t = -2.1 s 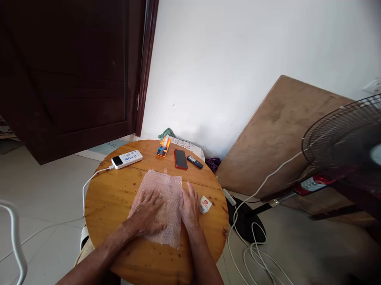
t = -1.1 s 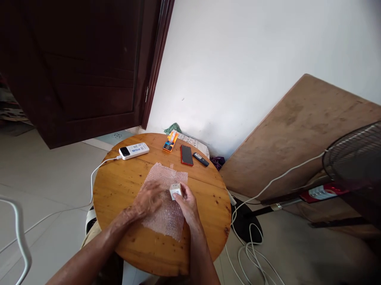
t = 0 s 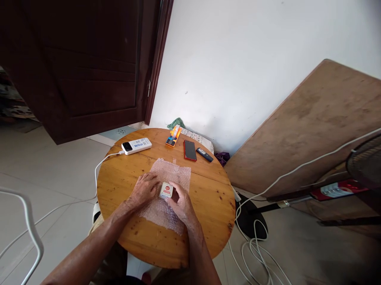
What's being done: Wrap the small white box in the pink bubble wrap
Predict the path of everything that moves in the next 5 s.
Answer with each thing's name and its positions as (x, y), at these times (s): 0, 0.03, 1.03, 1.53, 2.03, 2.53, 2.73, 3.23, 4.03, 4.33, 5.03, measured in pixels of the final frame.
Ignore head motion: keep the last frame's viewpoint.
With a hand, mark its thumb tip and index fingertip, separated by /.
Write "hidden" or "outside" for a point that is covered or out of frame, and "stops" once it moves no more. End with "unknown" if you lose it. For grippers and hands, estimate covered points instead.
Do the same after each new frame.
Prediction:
pink bubble wrap sheet: (166, 195) (166, 195) (169, 187) (171, 183) (167, 184) (167, 186) (169, 187) (169, 184) (167, 185) (166, 184) (173, 184)
left hand: (153, 186)/(160, 183) (153, 186)/(160, 183) (154, 192)/(158, 193) (156, 185)/(163, 172) (164, 191)/(165, 193) (162, 194)/(168, 186) (162, 194)/(169, 187) (164, 193)/(170, 188) (141, 190)/(139, 189) (144, 190)/(141, 195) (162, 199)/(163, 202)
right hand: (168, 199)/(168, 183) (168, 199)/(168, 183) (172, 192)/(173, 179) (175, 190)/(174, 191) (176, 192)/(177, 196) (176, 195)/(177, 199) (177, 197)/(181, 203) (168, 202)/(165, 203) (170, 205)/(159, 195) (169, 203)/(159, 195) (172, 203)/(167, 183)

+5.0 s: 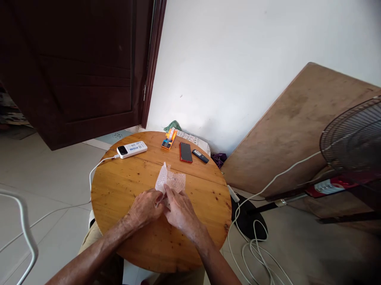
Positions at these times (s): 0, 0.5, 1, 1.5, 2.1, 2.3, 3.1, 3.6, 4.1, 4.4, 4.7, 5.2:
small white box with red logo: (162, 199) (165, 200) (168, 203) hidden hidden hidden hidden hidden (160, 208) (159, 206) (163, 197) (167, 194)
pink bubble wrap sheet: (168, 185) (168, 192) (169, 193) (167, 185) (165, 183) (166, 183) (166, 184) (165, 190) (160, 206) (158, 205) (164, 195) (168, 188)
left hand: (158, 201)/(159, 204) (161, 200)/(162, 202) (162, 200)/(164, 204) (161, 201)/(165, 203) (159, 197)/(163, 188) (160, 198)/(165, 195) (160, 201)/(170, 195) (159, 199)/(164, 193) (157, 202)/(162, 192) (151, 207)/(159, 195) (162, 194)/(163, 190) (166, 190)/(165, 173)
right hand: (168, 205)/(163, 185) (177, 204)/(175, 191) (179, 203)/(181, 192) (169, 194)/(170, 186) (163, 206)/(164, 190) (166, 209)/(168, 190) (165, 180)/(169, 183) (168, 187)/(168, 186) (164, 214)/(161, 205) (167, 213)/(161, 204) (168, 199)/(166, 194) (174, 182)/(170, 184)

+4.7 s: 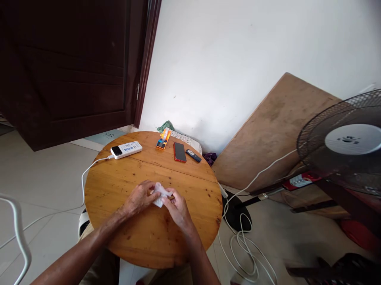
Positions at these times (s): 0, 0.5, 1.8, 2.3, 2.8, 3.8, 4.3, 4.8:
small white box with red logo: (160, 196) (163, 193) (163, 198) (164, 198) (164, 198) (162, 193) (162, 189) (162, 188)
pink bubble wrap sheet: (160, 195) (164, 187) (164, 191) (164, 196) (165, 192) (163, 190) stops
left hand: (159, 193)/(159, 190) (162, 190)/(160, 173) (165, 194)/(163, 174) (166, 194)/(162, 172) (166, 194)/(162, 173) (160, 188)/(159, 173) (160, 184)/(160, 171) (160, 184)/(160, 173)
right hand: (165, 198)/(162, 193) (170, 181)/(166, 183) (168, 174)/(164, 174) (161, 179)/(164, 182) (172, 174)/(170, 178) (169, 172)/(168, 176) (167, 174)/(166, 178) (170, 171)/(168, 175)

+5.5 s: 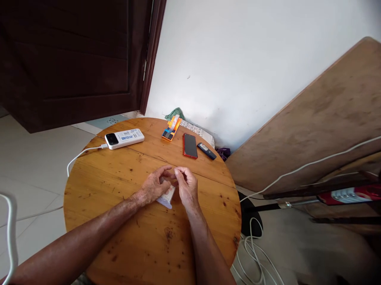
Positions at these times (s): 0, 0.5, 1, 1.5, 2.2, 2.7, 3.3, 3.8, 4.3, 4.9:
left hand: (170, 185)/(173, 169) (175, 176)/(171, 179) (174, 176)/(170, 179) (173, 176)/(168, 179) (173, 179)/(170, 178) (166, 177)/(167, 173) (163, 192)/(165, 188) (166, 190)/(165, 188) (168, 191)/(166, 188) (163, 193)/(167, 188)
right hand: (177, 170)/(174, 173) (177, 169)/(173, 172) (172, 172)/(171, 173) (174, 172)/(172, 175) (174, 172)/(172, 174) (174, 170)/(173, 173) (176, 168)/(174, 173) (177, 174)/(176, 178) (174, 183)/(171, 187) (171, 192)/(166, 197)

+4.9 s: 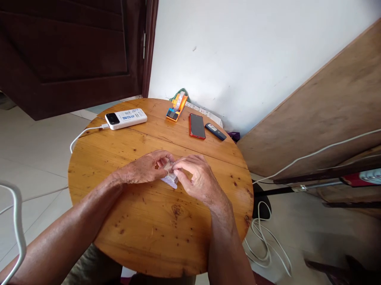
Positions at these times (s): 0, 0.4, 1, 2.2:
left hand: (169, 171)/(174, 167) (170, 171)/(175, 166) (166, 171)/(175, 166) (168, 162)/(172, 150)
right hand: (178, 170)/(173, 174) (182, 167)/(177, 164) (177, 176)/(173, 170) (176, 181)/(175, 152)

